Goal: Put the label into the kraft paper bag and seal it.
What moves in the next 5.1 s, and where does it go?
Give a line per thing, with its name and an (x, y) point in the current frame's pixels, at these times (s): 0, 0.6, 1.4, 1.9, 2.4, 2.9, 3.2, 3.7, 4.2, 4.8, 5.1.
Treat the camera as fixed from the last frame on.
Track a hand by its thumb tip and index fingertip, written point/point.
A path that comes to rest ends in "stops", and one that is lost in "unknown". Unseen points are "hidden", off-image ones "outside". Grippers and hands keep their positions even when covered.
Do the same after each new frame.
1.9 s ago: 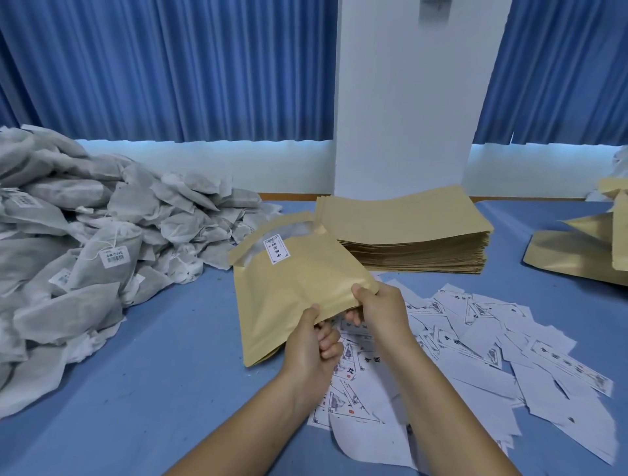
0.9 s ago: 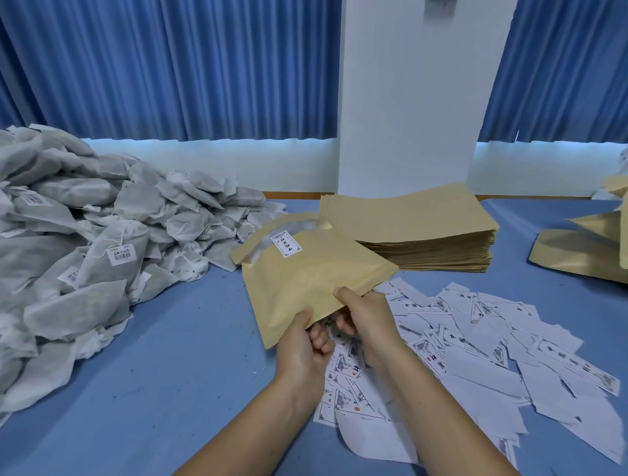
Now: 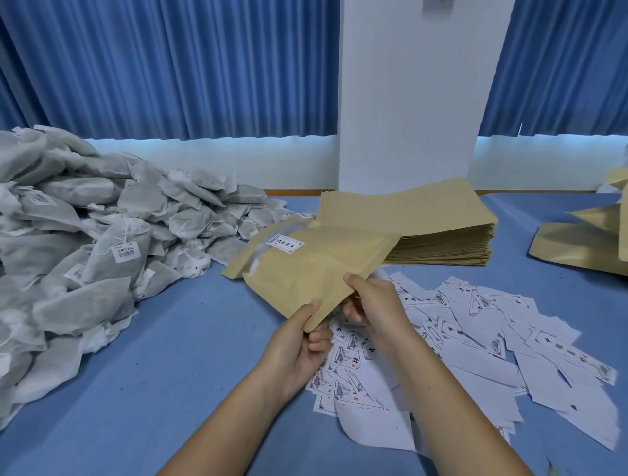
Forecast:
kraft paper bag with window and label: (309, 265) (301, 269) (304, 271) (304, 273) (309, 273) (314, 268) (304, 274) (305, 270) (387, 197) outside outside
left hand: (323, 302)/(324, 308) (324, 312)/(333, 313) (326, 321)/(327, 325) (323, 328)/(318, 333) (324, 333)/(317, 333) (324, 320)/(327, 327) (321, 316)/(331, 326) (322, 306)/(312, 337) (416, 251)/(422, 224) outside outside
right hand: (343, 276)/(343, 289) (334, 292)/(337, 300) (352, 288)/(354, 288) (363, 285)/(366, 287) (378, 283)/(386, 289) (371, 277)/(373, 280) (324, 311)/(325, 305) (346, 281)/(352, 284) (466, 253)/(454, 255) outside outside

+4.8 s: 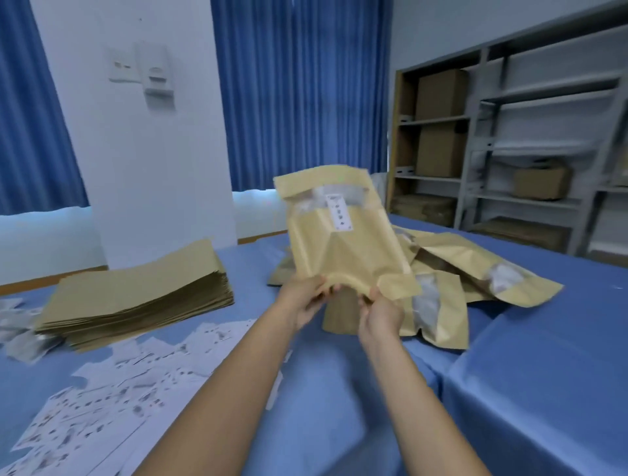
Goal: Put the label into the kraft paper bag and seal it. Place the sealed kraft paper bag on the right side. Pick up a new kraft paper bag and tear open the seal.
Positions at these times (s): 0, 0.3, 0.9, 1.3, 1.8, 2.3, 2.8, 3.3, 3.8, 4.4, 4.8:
kraft paper bag with window and label: (343, 234) (440, 221) hidden hidden hidden hidden hidden hidden hidden hidden hidden
plain kraft paper bag: (132, 285) (132, 285) (132, 285) (110, 280) (74, 303) (10, 372) outside (15, 328) outside outside outside
left hand: (325, 275)/(327, 271) (363, 269)/(356, 270) (176, 324)/(186, 324) (108, 322)/(117, 290) (69, 353)/(70, 349) outside outside (3, 402)/(12, 380) outside (13, 386)/(15, 389) (31, 389)/(28, 376)
right hand: (366, 288)/(370, 278) (371, 267)/(362, 269) (183, 333)/(165, 335) (132, 353)/(123, 356) (206, 286)/(186, 292) (164, 296)/(162, 305) (84, 365)/(99, 369) (129, 331)/(121, 332) (44, 327)/(36, 341) (47, 366)/(35, 362) (38, 372)/(30, 367)

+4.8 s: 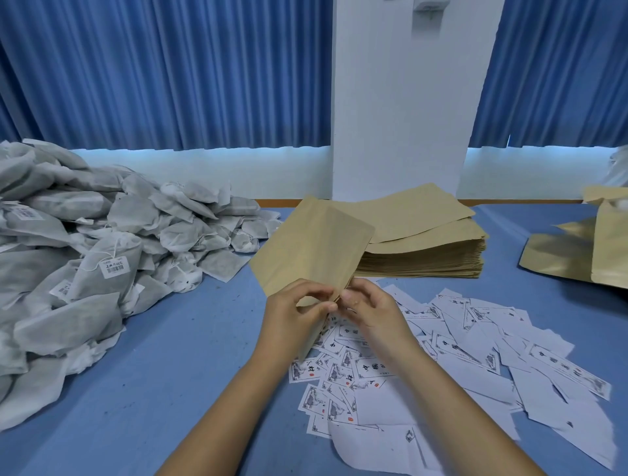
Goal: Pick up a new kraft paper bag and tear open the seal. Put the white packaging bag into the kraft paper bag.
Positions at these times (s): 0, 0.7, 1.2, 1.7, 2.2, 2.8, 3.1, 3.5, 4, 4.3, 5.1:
plain kraft paper bag: (312, 253) (318, 255) (309, 264) (304, 214) (377, 186) (385, 203) (392, 221) (375, 240) (354, 233) (347, 229) (336, 239)
white sachets with barcode tag: hidden hidden hidden hidden (298, 237) (290, 254) (293, 267) (371, 321) (400, 244) (388, 253) (351, 249)
left hand: (335, 304)/(335, 292) (324, 307)/(325, 306) (320, 313)/(338, 277) (281, 257)/(314, 235) (302, 255)/(297, 220) (304, 270)/(292, 250) (303, 286)/(294, 265) (370, 337)/(353, 324) (400, 256)/(394, 247) (385, 266)/(370, 250) (341, 276)/(332, 249)
right hand: (340, 291)/(334, 284) (342, 298)/(349, 310) (327, 300)/(330, 302) (372, 289)/(356, 248) (389, 225)/(381, 212) (389, 228)/(383, 224) (399, 248)/(393, 250) (415, 262)/(417, 259) (382, 263)/(384, 256) (376, 286)/(382, 251) (351, 295)/(353, 261)

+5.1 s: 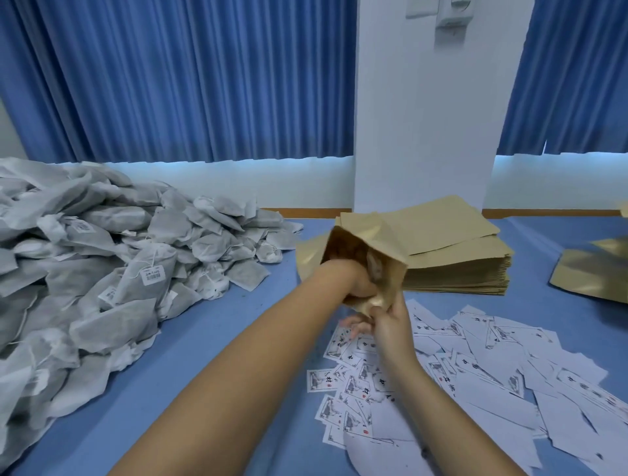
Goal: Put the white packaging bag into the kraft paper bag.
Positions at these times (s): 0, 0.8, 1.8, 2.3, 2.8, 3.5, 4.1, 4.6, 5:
plain kraft paper bag: (355, 255) (316, 249) (328, 251) (310, 246) (314, 249) (314, 256) (321, 274) (275, 276) (288, 288)
white sachets with barcode tag: (371, 263) (308, 254) (317, 258) hidden hidden hidden hidden hidden hidden
white fabric sachet: hidden (158, 270) (252, 252) (313, 278) (326, 271) (329, 277) hidden hidden hidden
left hand: (360, 290)/(352, 263) (174, 270)/(163, 244) (261, 259)/(265, 236) (317, 234)/(321, 242) (312, 251)/(305, 256) (297, 285)/(302, 250) (315, 305)/(331, 286) (299, 299)/(313, 277) (303, 297)/(317, 276)
right hand: (369, 310)/(372, 276) (322, 281)/(332, 246) (330, 284)/(337, 257) (317, 294)/(327, 261) (335, 282)/(333, 269) (325, 288)/(352, 283) (328, 314)/(319, 316) (298, 303)/(288, 292) (340, 317)/(335, 322)

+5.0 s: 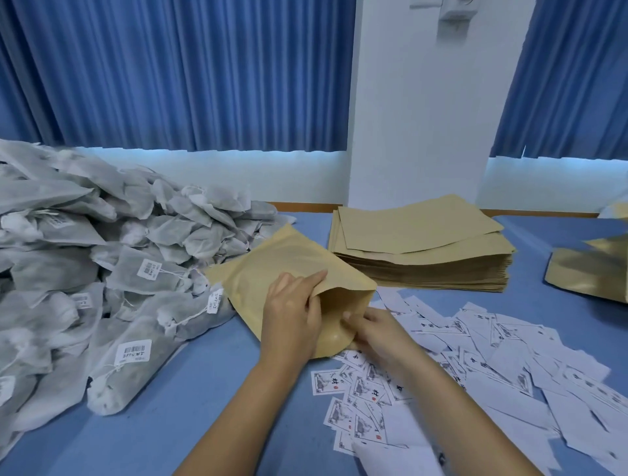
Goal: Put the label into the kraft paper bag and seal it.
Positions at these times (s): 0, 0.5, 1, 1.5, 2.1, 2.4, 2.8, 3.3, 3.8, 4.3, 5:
plain kraft paper bag: (289, 283) (299, 301) (295, 268) (323, 272) (326, 269) (329, 268) (335, 269) (341, 270) (352, 268) (356, 267) (346, 265)
left hand: (308, 292)/(322, 270) (389, 350)/(387, 371) (315, 288)/(305, 279) (314, 299)/(314, 295) (322, 304)/(321, 300) (326, 304)/(325, 301) (335, 308)/(335, 304) (340, 310)/(342, 309) (332, 310)/(330, 311) (325, 306)/(329, 312) (301, 297)/(312, 302)
right hand: (343, 314)/(339, 319) (365, 304)/(360, 306) (361, 284)/(358, 282) (379, 296)/(376, 298) (375, 304)/(375, 309) (362, 307)/(366, 306) (357, 309)/(361, 303) (349, 312)/(351, 309) (338, 314)/(338, 315) (345, 313)/(350, 315) (397, 292)/(402, 293)

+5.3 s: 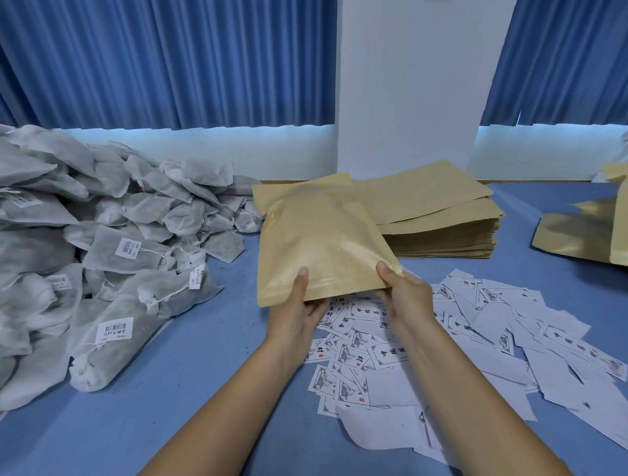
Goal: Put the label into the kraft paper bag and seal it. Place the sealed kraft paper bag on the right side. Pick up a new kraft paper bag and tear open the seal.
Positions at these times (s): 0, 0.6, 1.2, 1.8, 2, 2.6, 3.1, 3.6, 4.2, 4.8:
plain kraft paper bag: (322, 239) (303, 229) (521, 215) outside outside outside outside outside hidden hidden
plain kraft paper bag: (420, 192) (420, 192) (420, 192) (420, 192) (420, 192) (416, 204) (401, 190) (341, 232) (340, 222) (340, 232)
left hand: (307, 271)/(305, 271) (299, 264)/(298, 254) (548, 274)/(542, 269) outside (608, 256)/(606, 244) (397, 240)/(413, 222) (389, 200)/(394, 197) (283, 264)/(317, 240) (355, 278)/(362, 276) (353, 276)/(353, 278)
right hand: (377, 266)/(377, 268) (340, 274)/(337, 267) (613, 295)/(626, 269) outside (607, 280)/(599, 261) (454, 270)/(445, 266) (490, 242)/(445, 252) (393, 263)/(376, 253) (358, 271)/(348, 264) (366, 267)/(349, 273)

